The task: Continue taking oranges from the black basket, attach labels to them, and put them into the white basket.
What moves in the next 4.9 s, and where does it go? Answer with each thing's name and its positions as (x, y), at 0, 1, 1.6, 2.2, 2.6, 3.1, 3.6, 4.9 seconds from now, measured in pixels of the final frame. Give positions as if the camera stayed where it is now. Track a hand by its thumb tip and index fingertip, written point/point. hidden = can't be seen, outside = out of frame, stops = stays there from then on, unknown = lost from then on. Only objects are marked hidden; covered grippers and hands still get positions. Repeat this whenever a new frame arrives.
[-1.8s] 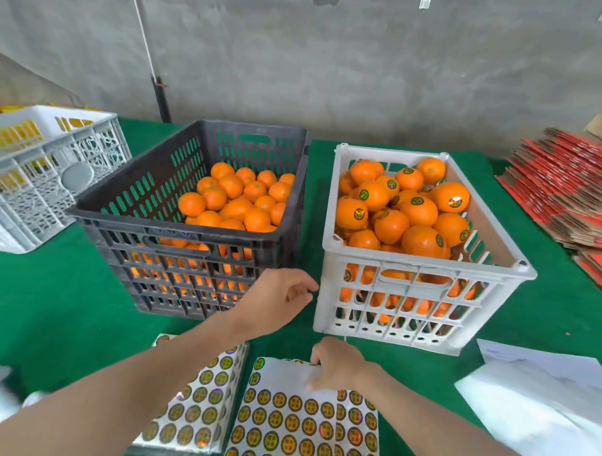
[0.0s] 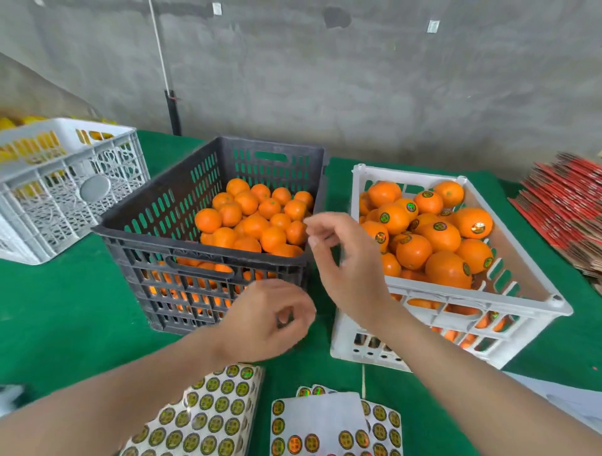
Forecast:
sheet of round stickers: (318, 433) (318, 433) (318, 433) (318, 433) (318, 433) (318, 433) (336, 443) (304, 404)
orange: hidden (234, 259) (270, 194) (332, 227) (420, 246) (477, 260) (489, 276) (489, 276)
round gold sticker: hidden hidden (277, 196) (345, 220) (434, 253) hidden hidden hidden
left hand: (310, 308)/(311, 314) (243, 260)/(239, 254) (275, 169)/(288, 187) (340, 197)/(348, 214) (417, 216)/(427, 241) (402, 249)/(413, 251) (364, 269)/(377, 272) (316, 355)/(320, 352)
right hand: (313, 235)/(304, 221) (262, 221)/(254, 185) (278, 192)/(277, 196) (345, 212)/(351, 211) (401, 261)/(417, 216) (473, 275)/(474, 257) (348, 400)/(363, 402) (321, 366)/(325, 364)

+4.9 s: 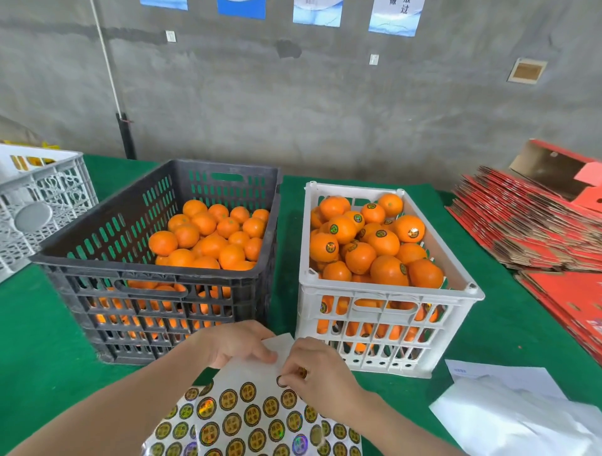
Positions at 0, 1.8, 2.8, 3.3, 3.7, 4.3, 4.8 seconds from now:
sheet of round stickers: (259, 409) hidden hidden hidden hidden (288, 410) (273, 455)
orange: hidden (208, 240) (264, 211) (329, 235) (369, 212) stops
round gold sticker: (283, 380) hidden (277, 211) (341, 232) (375, 205) hidden hidden
left hand: (275, 364)/(279, 361) (218, 236)/(215, 228) (271, 209)/(279, 202) (333, 224)/(329, 227) (336, 251)/(340, 237) (333, 245)/(336, 240) (283, 313)/(293, 307)
right hand: (278, 374)/(282, 372) (220, 223)/(215, 206) (269, 207)/(277, 207) (311, 256)/(323, 210) (361, 222)/(372, 194) (359, 223)/(359, 213) (305, 408)/(318, 399)

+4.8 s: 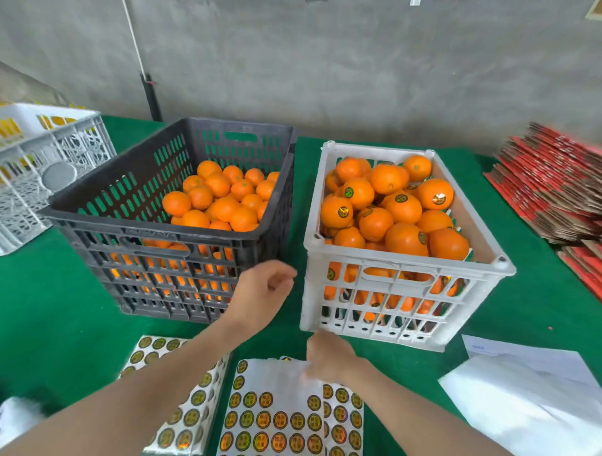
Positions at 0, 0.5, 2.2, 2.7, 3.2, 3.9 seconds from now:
sheet of round stickers: (273, 411) (292, 383) (268, 362) hidden hidden hidden
orange: hidden hidden hidden hidden (226, 171) (213, 158)
round gold sticker: hidden hidden hidden hidden (246, 150) (221, 160)
left hand: (287, 278)/(297, 273) (274, 344)/(271, 341) (177, 177)/(188, 175) unknown
right hand: (308, 370)/(321, 363) (319, 320)/(318, 316) (232, 177)/(218, 151) (249, 182)/(236, 149) (252, 172)/(244, 147) (223, 156)/(218, 160)

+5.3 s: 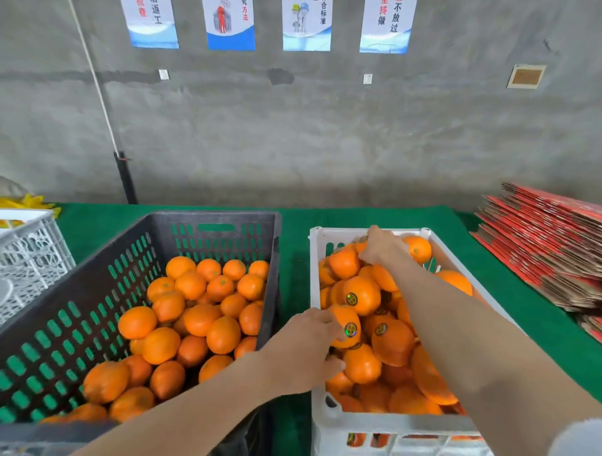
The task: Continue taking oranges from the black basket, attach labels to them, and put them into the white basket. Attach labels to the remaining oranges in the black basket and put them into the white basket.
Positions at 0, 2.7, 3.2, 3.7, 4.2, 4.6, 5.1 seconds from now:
orange: hidden hidden (265, 393) outside outside outside outside
right hand: (365, 252)/(372, 229) (220, 302)/(208, 292) outside/(265, 380) outside outside outside outside

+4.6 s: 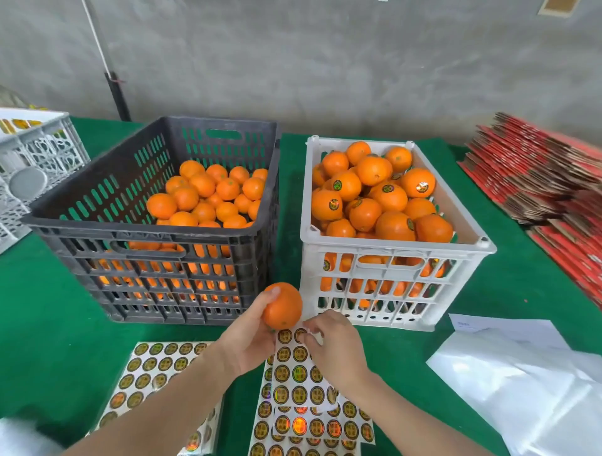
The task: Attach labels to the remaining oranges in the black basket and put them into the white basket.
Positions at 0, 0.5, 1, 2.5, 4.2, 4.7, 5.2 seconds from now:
sheet of round stickers: (301, 371) (300, 375) (298, 377) (309, 320) (294, 351) stops
orange: (280, 306) (277, 314) (287, 314) (342, 233) stops
round gold sticker: (301, 336) (309, 323) (296, 310) (341, 231) stops
round gold sticker: hidden hidden hidden hidden (225, 168) (232, 162) (245, 164)
left hand: (283, 293)/(297, 307) (280, 297)/(295, 318) (294, 313)/(312, 311) (305, 291)/(315, 278) (207, 188)/(212, 188) unknown
right hand: (301, 328)/(301, 325) (311, 324)/(308, 329) (292, 307)/(298, 312) (312, 256)/(307, 263) (233, 185)/(226, 169) (239, 189)/(230, 165) (248, 176)/(246, 163)

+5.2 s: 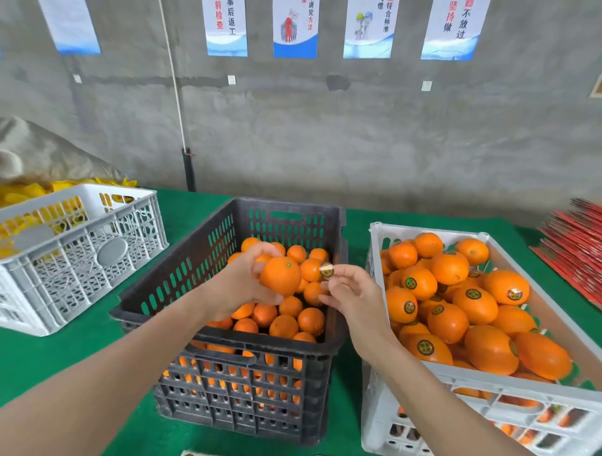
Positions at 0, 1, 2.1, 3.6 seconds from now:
orange: (280, 275) (356, 300) (515, 320) (515, 320)
round gold sticker: (326, 270) (384, 312) (515, 304) (515, 304)
left hand: (283, 306)/(288, 261) (379, 294)/(378, 280) (393, 352)/(410, 356) outside
right hand: (328, 281)/(327, 269) (379, 305)/(390, 285) outside/(356, 445) outside

